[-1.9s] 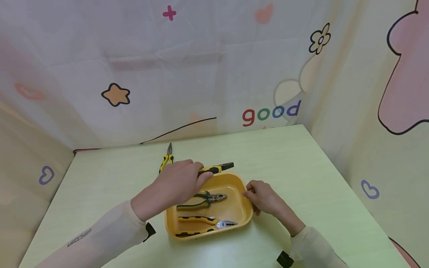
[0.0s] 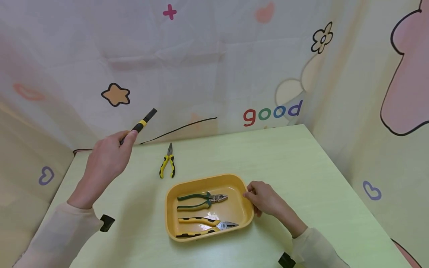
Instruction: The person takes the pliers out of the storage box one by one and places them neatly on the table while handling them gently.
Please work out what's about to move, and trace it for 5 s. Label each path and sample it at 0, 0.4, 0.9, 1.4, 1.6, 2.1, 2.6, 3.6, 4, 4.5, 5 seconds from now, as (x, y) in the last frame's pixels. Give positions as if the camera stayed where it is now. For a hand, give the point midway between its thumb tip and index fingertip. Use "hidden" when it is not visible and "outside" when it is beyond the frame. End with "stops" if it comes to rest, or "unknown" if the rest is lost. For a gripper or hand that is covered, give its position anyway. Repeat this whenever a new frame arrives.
yellow and black combination pliers: (136, 129) (132, 129) (130, 130) (134, 134) (134, 135) (138, 140) (145, 146) (145, 150) stops
left hand: (143, 136) (140, 136) (137, 136) (140, 139) (141, 141) (144, 148) (149, 154) stops

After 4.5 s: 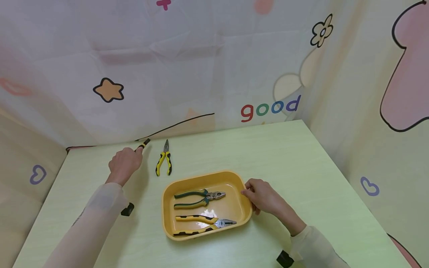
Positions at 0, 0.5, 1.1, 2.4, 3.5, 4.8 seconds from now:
left hand: (146, 155) (144, 155) (145, 154) (149, 155) (151, 159) (153, 164)

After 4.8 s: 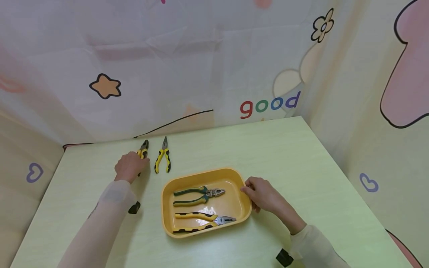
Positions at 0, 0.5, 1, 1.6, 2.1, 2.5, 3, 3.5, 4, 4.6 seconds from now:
left hand: (151, 162) (152, 162) (153, 163) (153, 163) (152, 162) (152, 161) (150, 162) (150, 157) (162, 158) (169, 165)

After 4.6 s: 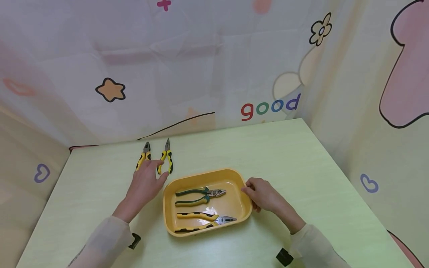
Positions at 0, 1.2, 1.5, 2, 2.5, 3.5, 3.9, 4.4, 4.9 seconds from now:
left hand: (171, 166) (194, 186) (201, 194) (206, 203) (209, 213) (201, 217) stops

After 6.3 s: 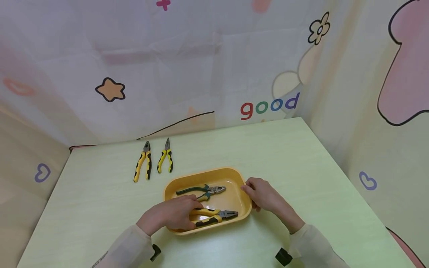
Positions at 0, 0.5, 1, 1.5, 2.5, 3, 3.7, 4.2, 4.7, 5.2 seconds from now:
yellow and black combination pliers: (208, 216) (209, 213) (211, 209) (217, 206) (225, 202) stops
left hand: (203, 212) (206, 209) (208, 207) (211, 201) (221, 201) stops

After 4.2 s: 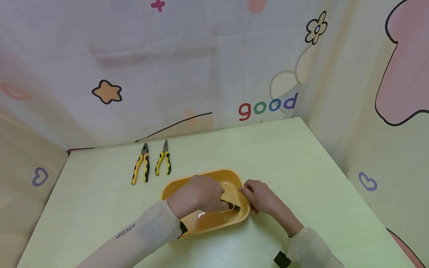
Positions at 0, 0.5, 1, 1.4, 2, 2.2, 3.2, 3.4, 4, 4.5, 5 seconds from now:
yellow and black combination pliers: (225, 203) (225, 203) (224, 203) (221, 203) (206, 189) (197, 183) (163, 166) (153, 163) (123, 161) (101, 162) (93, 157)
left hand: (221, 200) (222, 202) (220, 202) (216, 201) (202, 190) (194, 187) (164, 172) (158, 170) (131, 161) (109, 161) (101, 158)

